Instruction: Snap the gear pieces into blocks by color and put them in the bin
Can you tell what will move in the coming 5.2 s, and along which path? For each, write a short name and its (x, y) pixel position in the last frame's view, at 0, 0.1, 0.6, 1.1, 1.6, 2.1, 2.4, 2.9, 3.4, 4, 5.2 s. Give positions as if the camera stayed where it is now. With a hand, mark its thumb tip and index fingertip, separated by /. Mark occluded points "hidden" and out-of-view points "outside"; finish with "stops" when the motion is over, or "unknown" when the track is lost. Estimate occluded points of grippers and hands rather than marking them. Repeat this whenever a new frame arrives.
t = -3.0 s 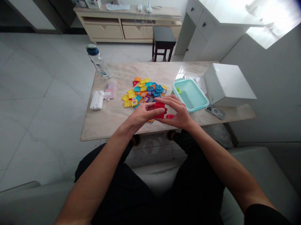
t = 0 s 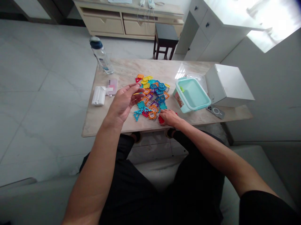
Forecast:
flat red gear piece: (145, 114) (145, 114) (145, 114) (145, 114) (148, 114) (145, 104) (155, 97) (162, 107) (163, 117) (162, 118) hidden
left hand: (140, 86)/(140, 87) (139, 87)/(140, 86) (143, 91)/(142, 89) (139, 111)/(140, 110) (145, 118)/(146, 111) (144, 107)/(145, 107) (154, 102)/(151, 98) (161, 107)/(158, 105) (153, 98)/(153, 99) (153, 99)/(152, 100) (139, 101)/(137, 100)
right hand: (161, 124)/(162, 119) (161, 124)/(161, 119) (163, 128)/(161, 116) (165, 116)/(165, 107) (166, 115)/(166, 111) (165, 115)/(164, 109) (164, 110)/(160, 95) (160, 111)/(154, 102) (163, 122)/(161, 117) (162, 122)/(161, 118) (168, 127)/(163, 116)

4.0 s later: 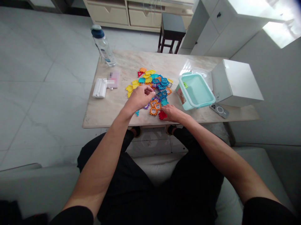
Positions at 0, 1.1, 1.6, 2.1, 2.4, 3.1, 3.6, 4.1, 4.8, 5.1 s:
red gear piece with white window: hidden (132, 92) (135, 94) (135, 93) (133, 97) (134, 95) (162, 90) (170, 91) (171, 102) (164, 112)
left hand: (153, 93)/(153, 94) (140, 95)/(138, 94) (144, 94)/(139, 95) (141, 104)/(140, 102) (133, 102)/(131, 102) (134, 97)/(135, 96) (168, 91)/(163, 90) (172, 90)/(168, 88) (152, 74)/(152, 83) (145, 72)/(148, 78)
right hand: (162, 118)/(162, 114) (168, 123)/(164, 112) (169, 121)/(166, 115) (169, 120)/(167, 115) (168, 121)/(167, 116) (162, 119)/(163, 114) (163, 103)/(163, 90) (167, 97)/(167, 86) (169, 107)/(167, 99) (163, 117)/(161, 111)

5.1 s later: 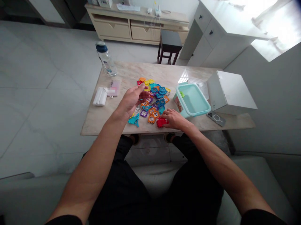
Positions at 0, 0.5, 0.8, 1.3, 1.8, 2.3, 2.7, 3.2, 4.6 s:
red gear block: (161, 123) (161, 123) (161, 123) (161, 123) (160, 123) (160, 123) (159, 122) (188, 96) (187, 96)
left hand: (144, 84)/(146, 89) (142, 85)/(146, 89) (142, 85)/(146, 89) (143, 86)/(144, 88) (139, 80)/(136, 83) (138, 84)/(136, 84) (138, 84)/(136, 84) (139, 80)/(136, 81) (165, 83)/(163, 85)
right hand: (162, 125)/(159, 119) (162, 126)/(160, 122) (162, 127)/(161, 122) (161, 128)/(158, 120) (160, 126)/(159, 121) (160, 126)/(160, 123) (160, 125)/(159, 121) (182, 102)/(184, 97) (187, 98)/(185, 96)

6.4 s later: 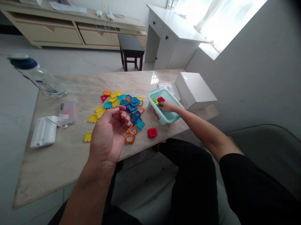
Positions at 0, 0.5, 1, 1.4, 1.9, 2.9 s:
left hand: (122, 107)/(122, 109) (123, 108)/(122, 108) (121, 107)/(120, 108) (119, 106)/(115, 108) (108, 109)/(104, 111) (98, 107)/(92, 111)

